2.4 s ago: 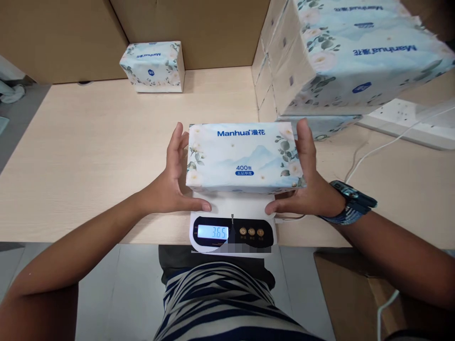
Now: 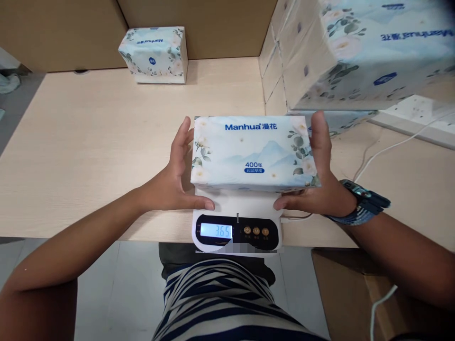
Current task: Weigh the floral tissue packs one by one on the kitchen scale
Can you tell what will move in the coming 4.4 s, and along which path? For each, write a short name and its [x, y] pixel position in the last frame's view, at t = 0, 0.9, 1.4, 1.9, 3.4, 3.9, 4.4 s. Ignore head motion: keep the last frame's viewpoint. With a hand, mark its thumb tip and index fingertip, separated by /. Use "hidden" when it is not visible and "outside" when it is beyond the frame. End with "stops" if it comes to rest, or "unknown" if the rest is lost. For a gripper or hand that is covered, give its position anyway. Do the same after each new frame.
floral tissue pack: [254, 152] [254, 152] [254, 152] hidden hidden [142, 12] [147, 14]
left hand: [205, 221]/[187, 117] [206, 226]/[192, 118] [162, 244]/[175, 126] unknown
right hand: [269, 219]/[318, 114] [274, 220]/[319, 114] [416, 215]/[392, 134] unknown

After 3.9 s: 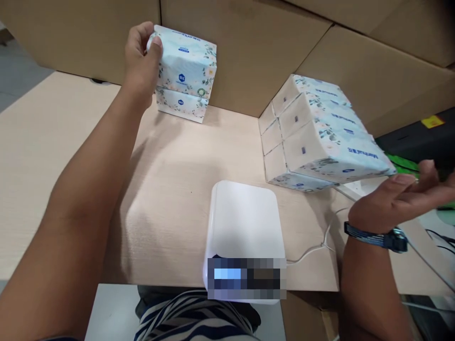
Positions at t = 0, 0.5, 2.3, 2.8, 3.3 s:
floral tissue pack: [185, 63] [191, 67] [229, 54] stops
floral tissue pack: [341, 156] [341, 156] [341, 156] outside [278, 204]
left hand: [160, 43]/[155, 30] [171, 42]/[166, 37] [317, 97]/[285, 101] unknown
right hand: [375, 195]/outside [375, 193]/[451, 159] outside/[426, 164] unknown

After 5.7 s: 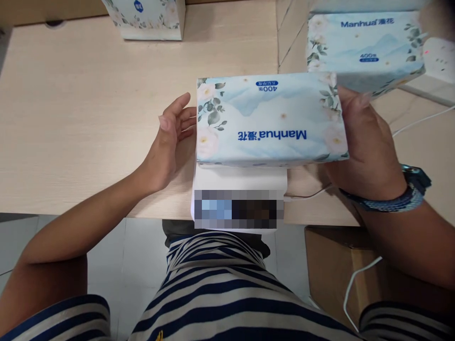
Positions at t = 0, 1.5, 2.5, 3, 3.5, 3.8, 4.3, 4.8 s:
left hand: [154, 102]/[197, 92] [153, 107]/[188, 97] [155, 105]/[185, 99] [155, 104]/[184, 100] [194, 141]/[189, 102] [195, 151]/[193, 107] [194, 149]/[197, 109] [197, 149]/[200, 115]
right hand: [362, 83]/[297, 97] [382, 92]/[318, 81] [343, 104]/[303, 124] [280, 144]/[290, 138] [286, 147]/[288, 143] [284, 144]/[286, 139] [301, 143]/[303, 139] [286, 150]/[294, 136]

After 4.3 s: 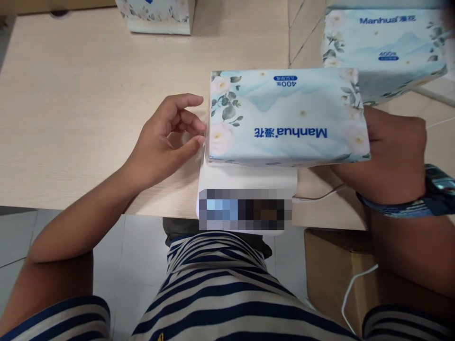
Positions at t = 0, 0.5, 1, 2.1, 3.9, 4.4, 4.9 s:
floral tissue pack: [287, 117] [287, 117] [287, 117] [114, 9] [129, 9] stops
floral tissue pack: [385, 52] [385, 52] [385, 52] [385, 52] [417, 5] [249, 93] [260, 114]
left hand: [201, 146]/[206, 103] [204, 145]/[210, 109] [210, 146]/[209, 108] outside/[83, 74] outside [187, 125]/[207, 86] unknown
right hand: [313, 142]/[314, 138] [297, 148]/[304, 135] [297, 151]/[310, 142] [139, 2]/[193, 52] unknown

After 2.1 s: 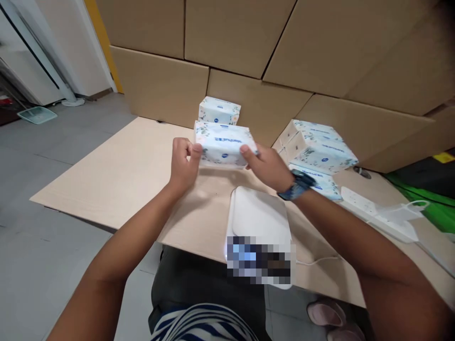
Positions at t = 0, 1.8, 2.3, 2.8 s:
floral tissue pack: [225, 144] [217, 138] stops
floral tissue pack: [316, 184] [345, 173] [282, 181] [274, 192]
left hand: [198, 144]/[193, 153] [329, 153]/[331, 163] [247, 188]/[249, 174] unknown
right hand: [237, 147]/[241, 158] [374, 170]/[336, 166] [326, 203]/[318, 180] [351, 202]/[306, 180]

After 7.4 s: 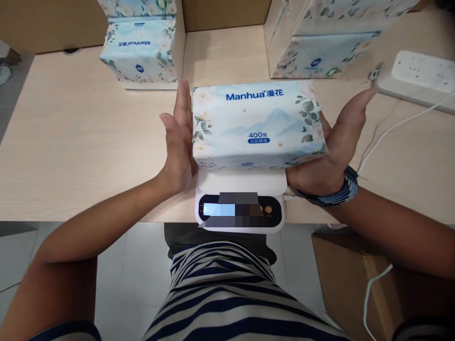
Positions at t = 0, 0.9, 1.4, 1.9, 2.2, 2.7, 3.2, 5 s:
floral tissue pack: [257, 124] [257, 124] [257, 124] [246, 138] [257, 131] [115, 6] [111, 41] outside
floral tissue pack: [352, 11] [352, 11] [352, 11] [352, 11] [352, 11] [352, 11] [352, 11] outside
left hand: [160, 95]/[191, 72] [170, 90]/[182, 82] [55, 71]/[132, 37] [178, 200]/[173, 103] [208, 235]/[139, 93] [122, 77]/[57, 4] [119, 78]/[54, 41] outside
right hand: [368, 79]/[280, 88] [363, 107]/[295, 76] [392, 112]/[323, 72] [294, 182]/[312, 105] [244, 183]/[385, 87] [144, 77]/outside [154, 72]/[133, 28] outside

